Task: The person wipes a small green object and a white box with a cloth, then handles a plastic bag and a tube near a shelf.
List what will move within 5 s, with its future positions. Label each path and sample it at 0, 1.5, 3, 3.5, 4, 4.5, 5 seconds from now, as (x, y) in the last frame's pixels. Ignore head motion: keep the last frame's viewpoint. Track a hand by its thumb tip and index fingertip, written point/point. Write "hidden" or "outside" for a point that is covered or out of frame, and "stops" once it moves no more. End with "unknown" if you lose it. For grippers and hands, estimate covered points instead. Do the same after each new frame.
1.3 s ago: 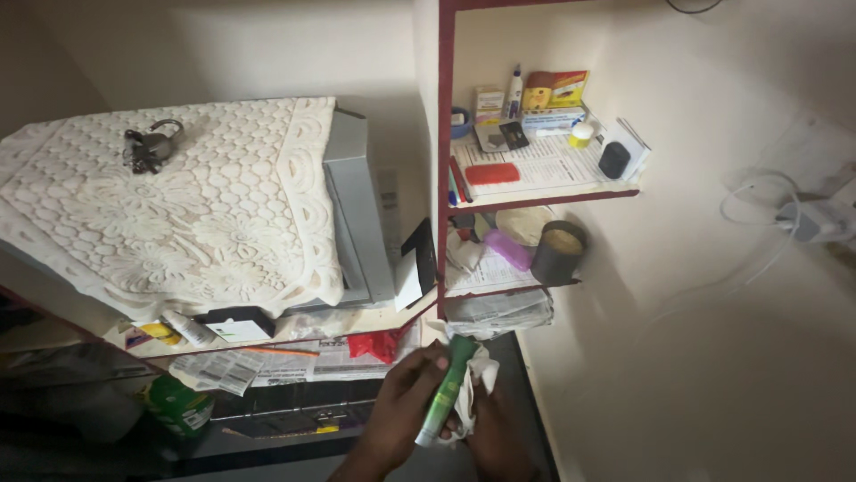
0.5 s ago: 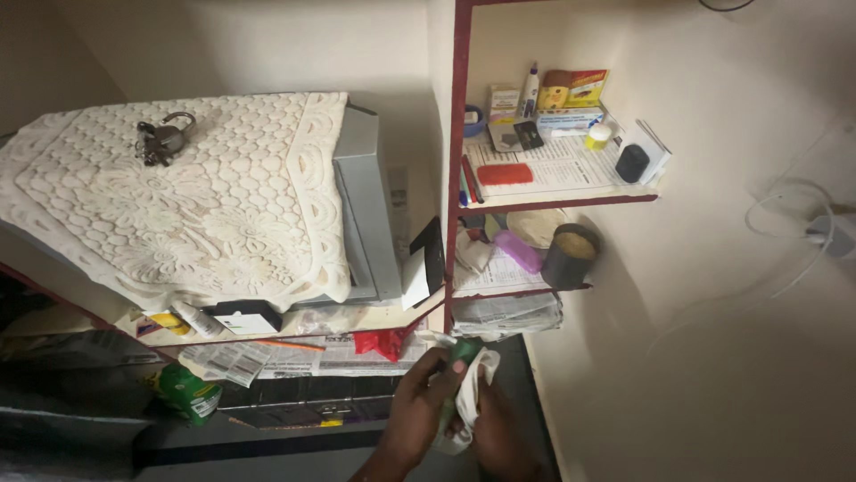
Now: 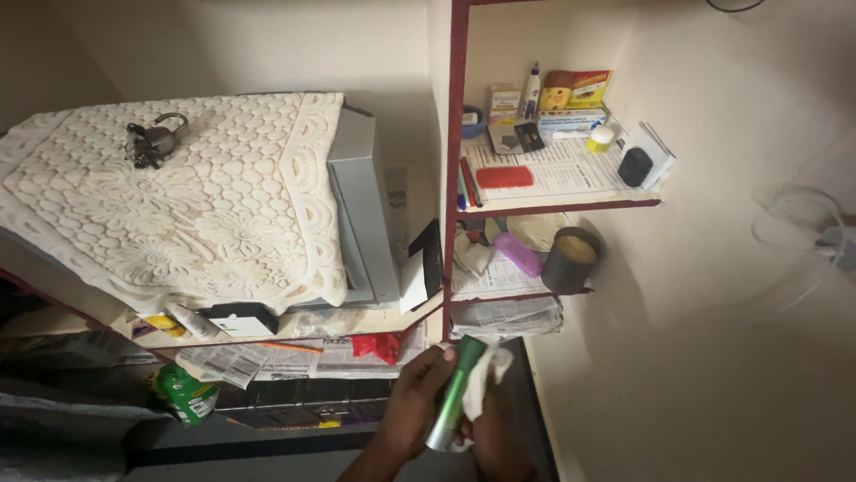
green spray bottle: (455, 394) (436, 349) (409, 342) (383, 339) (398, 344) (393, 352) (390, 360)
white cloth: (481, 382) (444, 396) (423, 409) (420, 394) (429, 393) (430, 388) (458, 379)
left hand: (449, 354)/(465, 371) (423, 328)/(426, 316) (399, 330)/(399, 308) (374, 332)/(348, 309) (401, 347)/(373, 314) (411, 353)/(385, 320) (396, 337)/(388, 313)
right hand: (486, 373)/(459, 387) (439, 395)/(441, 376) (427, 373)/(416, 370) (427, 360)/(395, 355) (429, 360)/(412, 356) (429, 364)/(405, 362) (499, 337)/(454, 334)

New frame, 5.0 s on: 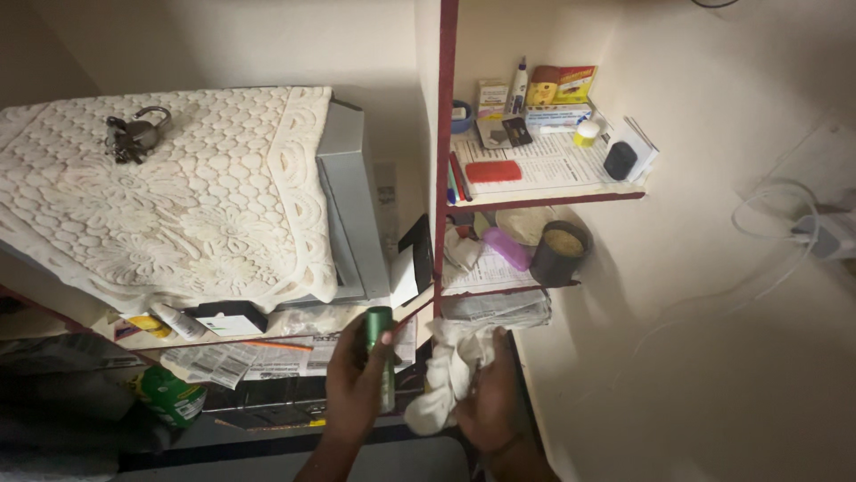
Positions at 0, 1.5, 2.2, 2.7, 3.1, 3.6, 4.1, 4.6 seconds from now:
green spray bottle: (383, 357) (429, 389) (425, 393) (379, 370) (441, 388) (459, 355) (511, 300) (610, 151)
white cloth: (451, 375) (468, 373) (449, 371) (435, 409) (502, 406) (454, 427) (440, 374) (424, 364)
left hand: (387, 335)/(380, 310) (425, 376)/(437, 353) (400, 364)/(439, 377) (401, 360)/(401, 349) (450, 406)/(440, 349) (461, 385)/(436, 357) (457, 346)/(441, 325) (427, 337)/(418, 320)
right hand: (491, 332)/(446, 330) (472, 363)/(475, 342) (446, 371)/(449, 355) (434, 408)/(442, 390) (441, 386)/(452, 350) (448, 363)/(452, 338) (511, 290)/(509, 285) (606, 151)/(627, 131)

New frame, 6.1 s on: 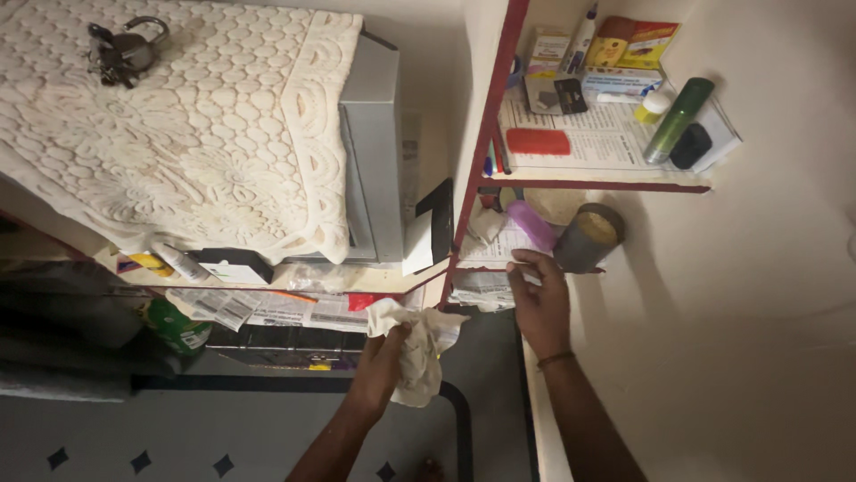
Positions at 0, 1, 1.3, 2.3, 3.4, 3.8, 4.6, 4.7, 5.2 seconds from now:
white cloth: (417, 348) (346, 352) (353, 387) (354, 301) (377, 314) (377, 311) (337, 359) (337, 379) outside
clear plastic bag of small items: (318, 277) (318, 277) (318, 277) (318, 277) (313, 277) (308, 294) (341, 322) (346, 335) (299, 388)
left hand: (402, 326)/(410, 339) (299, 343)/(309, 335) (320, 340)/(320, 335) (330, 307)/(339, 286) (315, 276)/(311, 285) (302, 293)/(302, 291) (317, 316)/(367, 300) (314, 321)/(366, 306) (251, 342)/(308, 317)
right hand: (510, 270)/(516, 257) (383, 322)/(401, 338) (368, 342)/(345, 345) (358, 317)/(368, 303) (372, 332)/(366, 310) (368, 313)/(373, 302) (343, 358)/(328, 327) (340, 387)/(325, 357) outside

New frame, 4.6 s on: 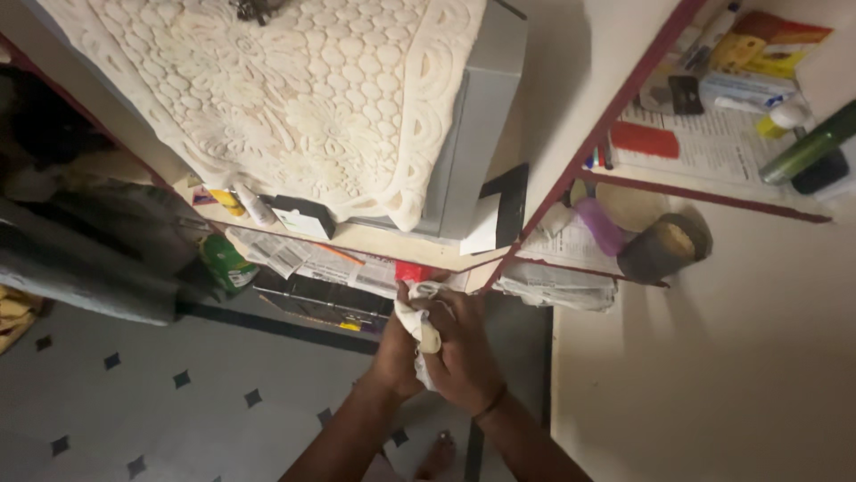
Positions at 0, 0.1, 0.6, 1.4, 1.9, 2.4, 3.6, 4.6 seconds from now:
white cloth: (420, 332) (421, 352) (395, 464) (345, 421) (368, 476) outside outside (363, 437)
clear plastic bag of small items: (423, 297) (428, 310) (386, 352) outside (306, 474) outside outside outside
left hand: (396, 287)/(444, 279) (394, 291)/(445, 285) (341, 301)/(394, 286) (308, 404)/(372, 403) (294, 431)/(327, 399) outside/(334, 453) (284, 460)/(358, 453) outside/(365, 464)
right hand: (425, 332)/(416, 300) (422, 360)/(413, 328) (393, 466)/(391, 461) (360, 442)/(343, 395) (368, 468)/(368, 441) outside/(362, 457) outside/(322, 470) (366, 437)/(374, 417)

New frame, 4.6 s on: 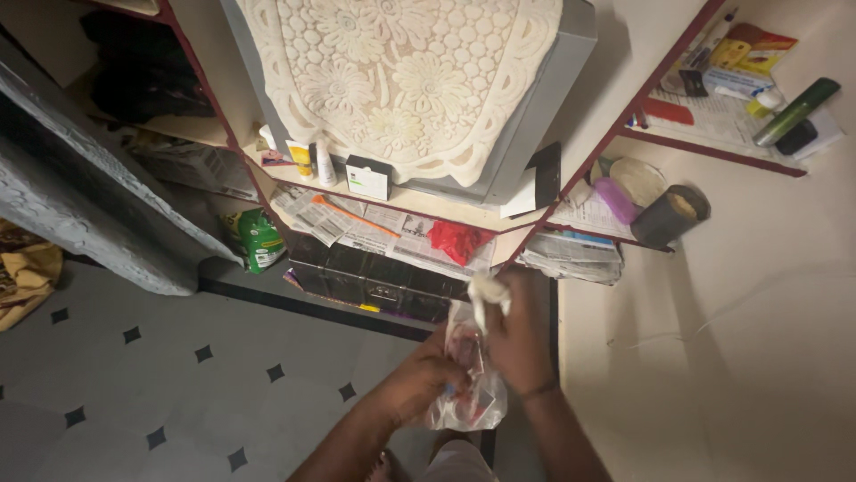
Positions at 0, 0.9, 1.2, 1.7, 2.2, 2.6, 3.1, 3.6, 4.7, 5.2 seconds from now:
white cloth: (487, 295) (495, 311) (444, 340) (446, 378) (444, 333) (465, 382) (466, 319) (496, 369) (496, 310) (530, 316)
clear plastic bag of small items: (468, 371) (457, 344) (450, 310) (443, 310) (451, 297) (438, 310) (440, 328) (438, 324) (457, 358) (457, 349)
left hand: (463, 380)/(482, 322) (461, 326)/(472, 303) (444, 300)/(460, 292) (430, 284)/(448, 273) (434, 288)/(457, 284) (416, 282)/(436, 278) (441, 296)/(458, 298) (427, 289)/(449, 289) (469, 330)/(481, 328) (455, 315)/(464, 330)
right hand: (489, 294)/(497, 278) (495, 309)/(502, 307) (455, 362)/(454, 327) (470, 390)/(444, 367) (438, 350)/(439, 326) (466, 389)/(462, 364) (466, 325)/(474, 303) (506, 356)/(500, 332) (491, 303)/(482, 299) (556, 296)/(537, 314)

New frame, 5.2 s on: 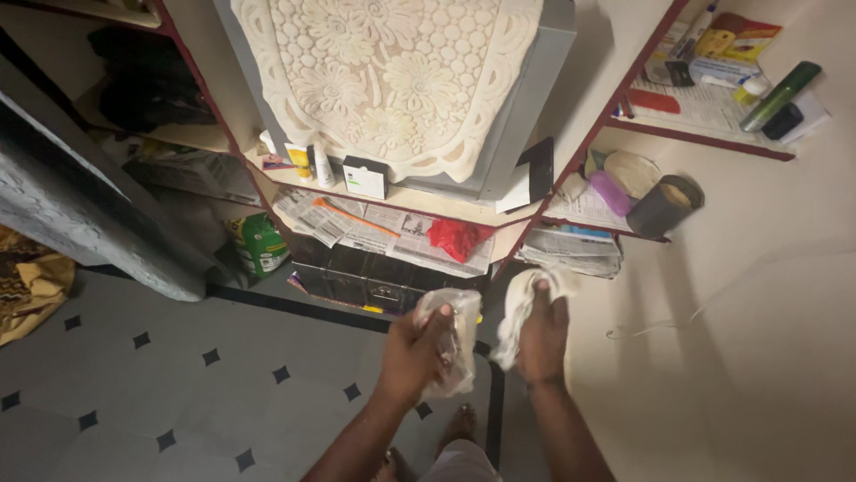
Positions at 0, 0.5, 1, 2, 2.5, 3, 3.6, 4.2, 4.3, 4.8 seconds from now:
white cloth: (522, 308) (493, 317) (449, 373) (473, 342) (484, 335) (502, 336) (485, 387) (550, 330) (567, 322) (663, 289)
clear plastic bag of small items: (449, 340) (440, 326) (434, 301) (436, 297) (453, 315) (456, 297) (464, 270) (554, 263) (573, 257) (630, 236)
left hand: (447, 307)/(456, 322) (429, 300)/(445, 319) (411, 301)/(414, 302) (438, 319)/(442, 297) (457, 342)/(460, 322) (456, 314)/(458, 294) (456, 288)/(463, 278) (543, 286)/(551, 266) (561, 280)/(567, 262) (637, 224)/(633, 226)
right hand: (546, 287)/(529, 305) (506, 312)/(497, 308) (472, 332)/(433, 318) (483, 305)/(471, 286) (490, 303)/(471, 311) (523, 299)/(505, 295) (488, 374)/(486, 348) (556, 285)/(549, 274) (577, 281)/(570, 269) (657, 251)/(652, 251)

